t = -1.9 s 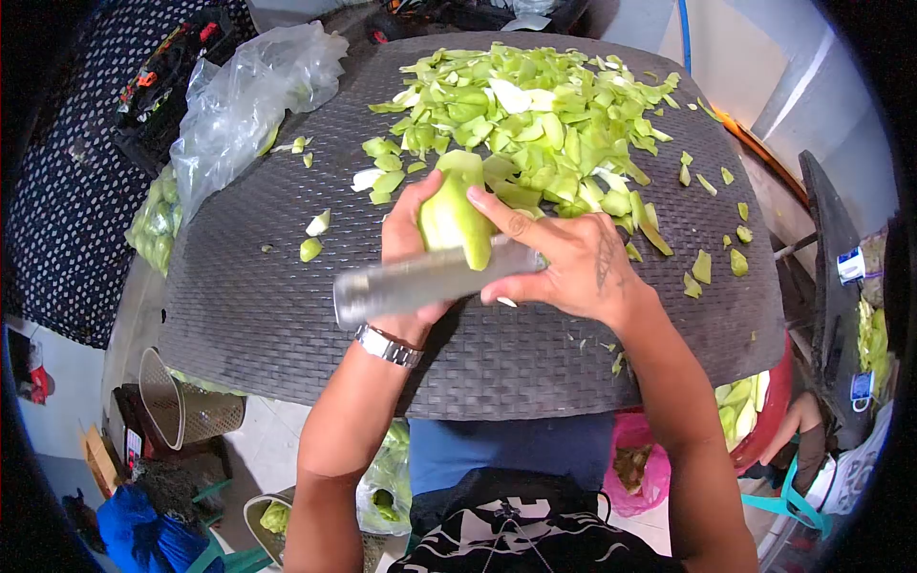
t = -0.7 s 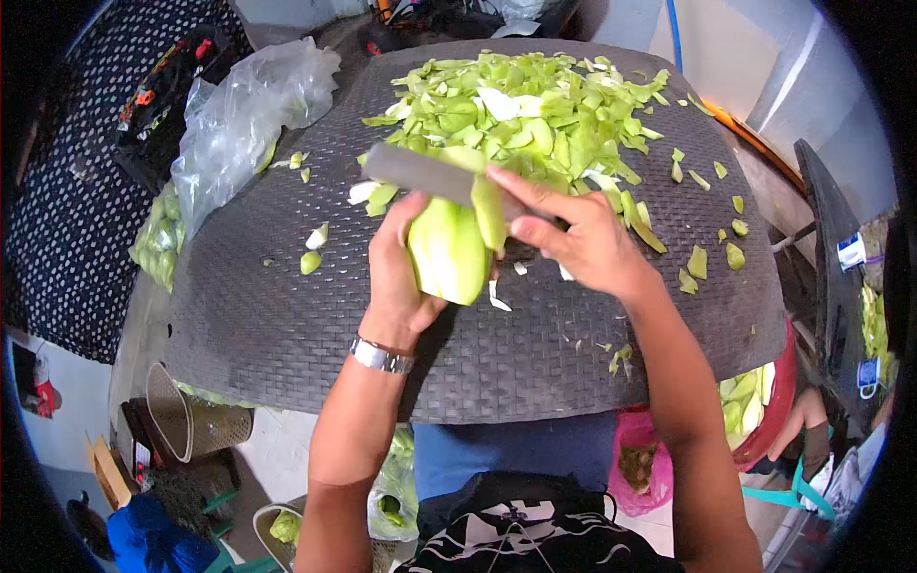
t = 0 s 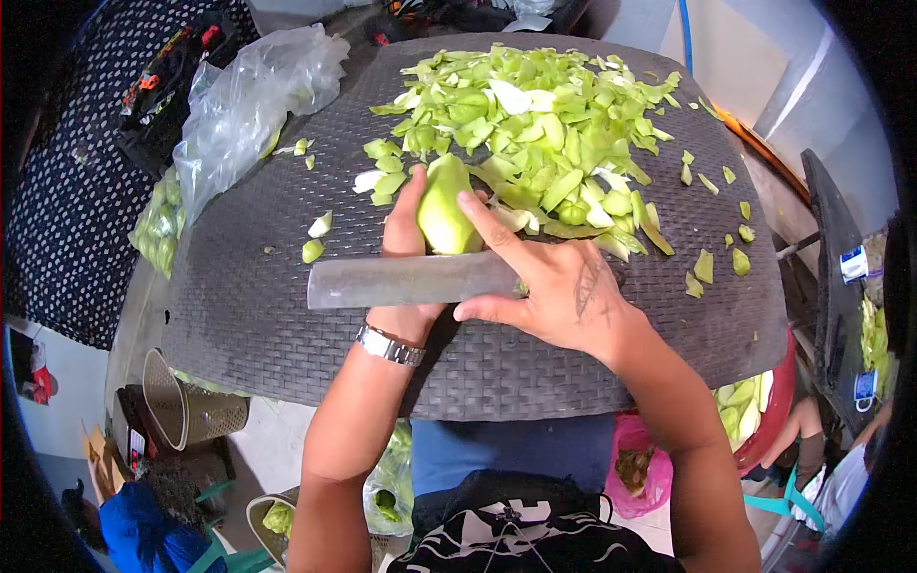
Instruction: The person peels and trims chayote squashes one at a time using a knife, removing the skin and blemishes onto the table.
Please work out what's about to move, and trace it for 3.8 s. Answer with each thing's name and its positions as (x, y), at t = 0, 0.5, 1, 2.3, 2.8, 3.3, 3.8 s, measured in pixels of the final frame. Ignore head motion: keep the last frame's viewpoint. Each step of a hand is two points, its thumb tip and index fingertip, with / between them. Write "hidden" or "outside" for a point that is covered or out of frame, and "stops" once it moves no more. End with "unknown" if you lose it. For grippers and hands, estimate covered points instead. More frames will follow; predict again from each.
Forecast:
pale green chayote squash: (449, 209) (445, 211) (452, 203) (465, 227) (476, 239) (477, 216) (470, 222)
wide-bladed knife with black handle: (437, 279) (433, 282) (442, 268) (458, 200) (492, 165) (452, 232) (539, 140)
left hand: (419, 171)/(468, 175) (418, 175)/(464, 180) (422, 169)/(471, 170) (418, 175)/(458, 172) (442, 175)/(490, 191) (442, 174)/(480, 172) (438, 167)/(496, 179)
right hand: (475, 315)/(473, 203) (475, 315)/(469, 205) (495, 303)/(473, 211) (513, 245)/(538, 173) (530, 218)/(557, 157) (495, 272)/(526, 170) (570, 177)/(584, 165)

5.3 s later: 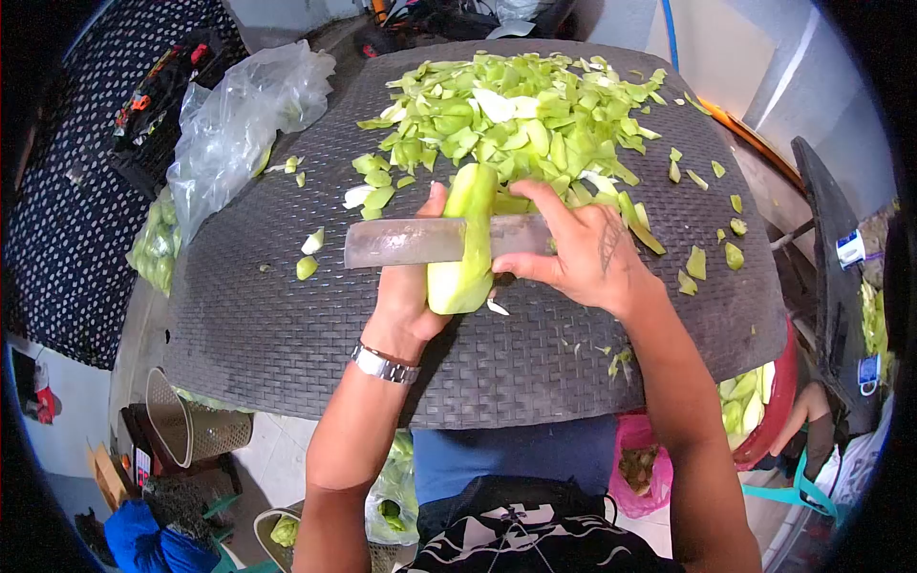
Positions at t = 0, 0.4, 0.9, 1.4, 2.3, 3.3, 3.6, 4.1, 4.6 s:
pale green chayote squash: (463, 241) (452, 251) (458, 237) (457, 244) (450, 218) (458, 249) (445, 232) (448, 227) (450, 221)
wide-bladed knife with black handle: (456, 239) (496, 201) (471, 206) (482, 211) (429, 281) (499, 190) (553, 145) (426, 297) (432, 298)
left hand: (423, 188)/(481, 199) (425, 206)/(474, 210) (424, 196)/(465, 198) (423, 196)/(470, 204) (412, 187)/(467, 199) (430, 198)/(490, 200) (412, 191)/(458, 190) (406, 185)/(464, 205) (413, 183)/(466, 193)
right hand: (497, 269)/(525, 189) (531, 226)/(567, 196) (513, 238)/(555, 242) (521, 237)/(565, 210) (466, 311)/(511, 258) (531, 222)/(575, 202) (576, 177)/(615, 198) (459, 322)/(503, 259) (468, 325)/(513, 262)

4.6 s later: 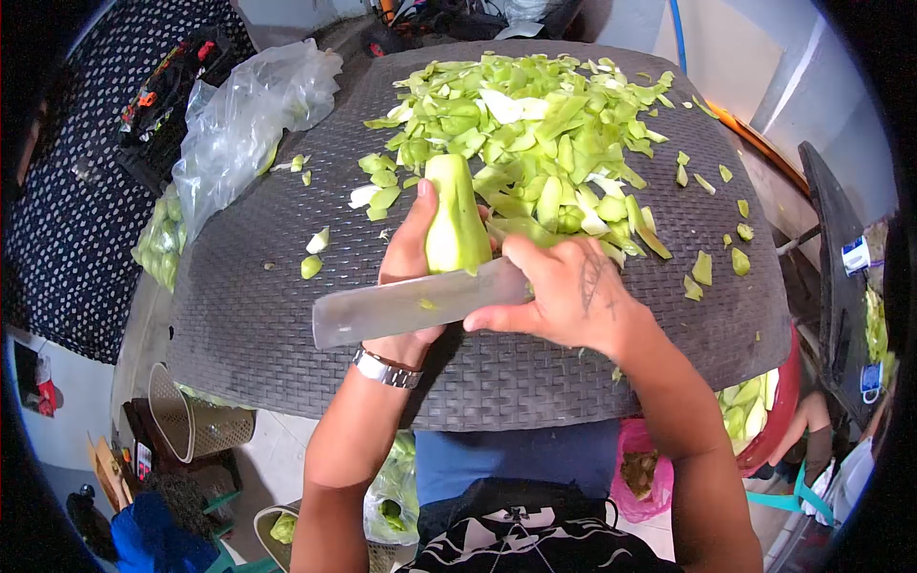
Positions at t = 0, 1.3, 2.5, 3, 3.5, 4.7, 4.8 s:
pale green chayote squash: (456, 222) (447, 237) (437, 232) (442, 233) (436, 227) (444, 223) (444, 223)
wide-bladed knife with black handle: (437, 299) (543, 190) (563, 194) (576, 147) (429, 298) (430, 287) (430, 290)
right hand: (472, 328)/(519, 265) (571, 214)/(614, 194) (586, 169)/(544, 220) (576, 165)/(561, 192) (460, 331)/(507, 269) (468, 317)/(508, 259) (467, 319)/(509, 259)

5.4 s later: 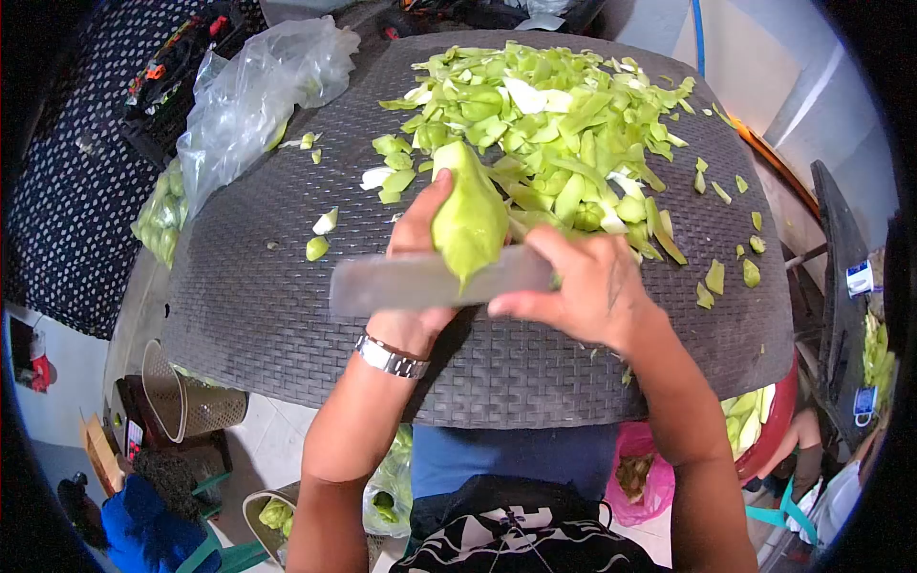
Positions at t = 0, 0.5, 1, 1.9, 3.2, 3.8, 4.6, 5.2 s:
pale green chayote squash: (467, 209) (488, 233) (484, 205) (487, 235) (485, 209) (503, 229) (496, 228) (483, 221)
wide-bladed knife with black handle: (453, 279) (511, 199) (456, 283) (608, 153) (480, 260) (592, 136) (504, 224) (545, 160)
left hand: (437, 174)/(479, 180) (451, 176)/(502, 185) (440, 165)/(494, 169) (467, 180)/(516, 202) (446, 175)/(504, 190) (479, 181)/(529, 205) (463, 179)/(516, 202) (455, 170)/(504, 182)
right hand: (497, 308)/(540, 250) (553, 243)/(591, 214) (504, 311)/(540, 248) (633, 188)/(662, 203) (520, 292)/(570, 241) (623, 180)/(646, 195) (545, 255)/(586, 218) (580, 206)/(613, 215)

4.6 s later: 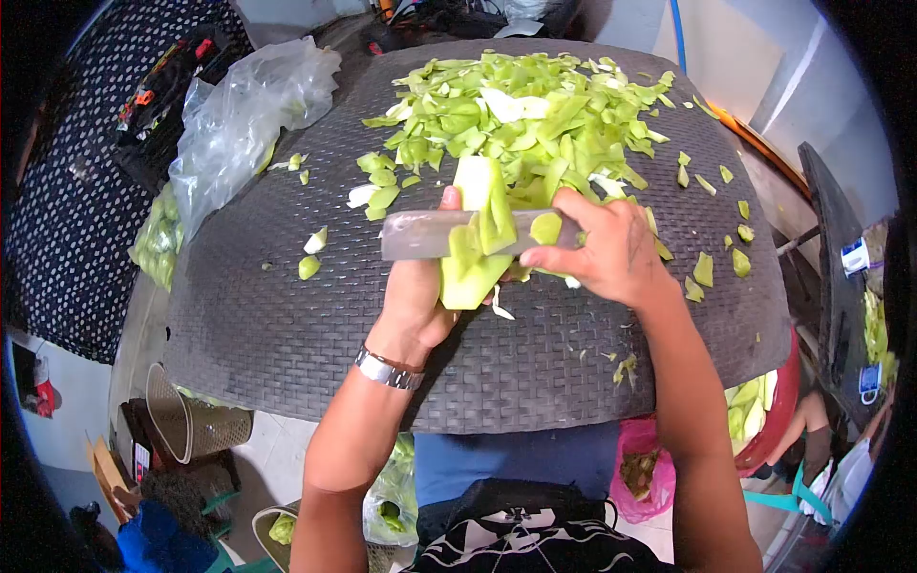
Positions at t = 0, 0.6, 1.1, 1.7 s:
pale green chayote squash: (476, 238) (463, 232) (474, 245) (441, 252)
wide-bladed knife with black handle: (484, 233) (521, 168) (522, 173) (568, 133)
left hand: (440, 193)/(494, 212) (432, 185)/(482, 193) (440, 189)/(501, 207) (401, 189)/(450, 212)
right hand: (525, 261)/(565, 221) (556, 211)/(593, 217) (559, 210)/(596, 215) (604, 160)/(619, 176)

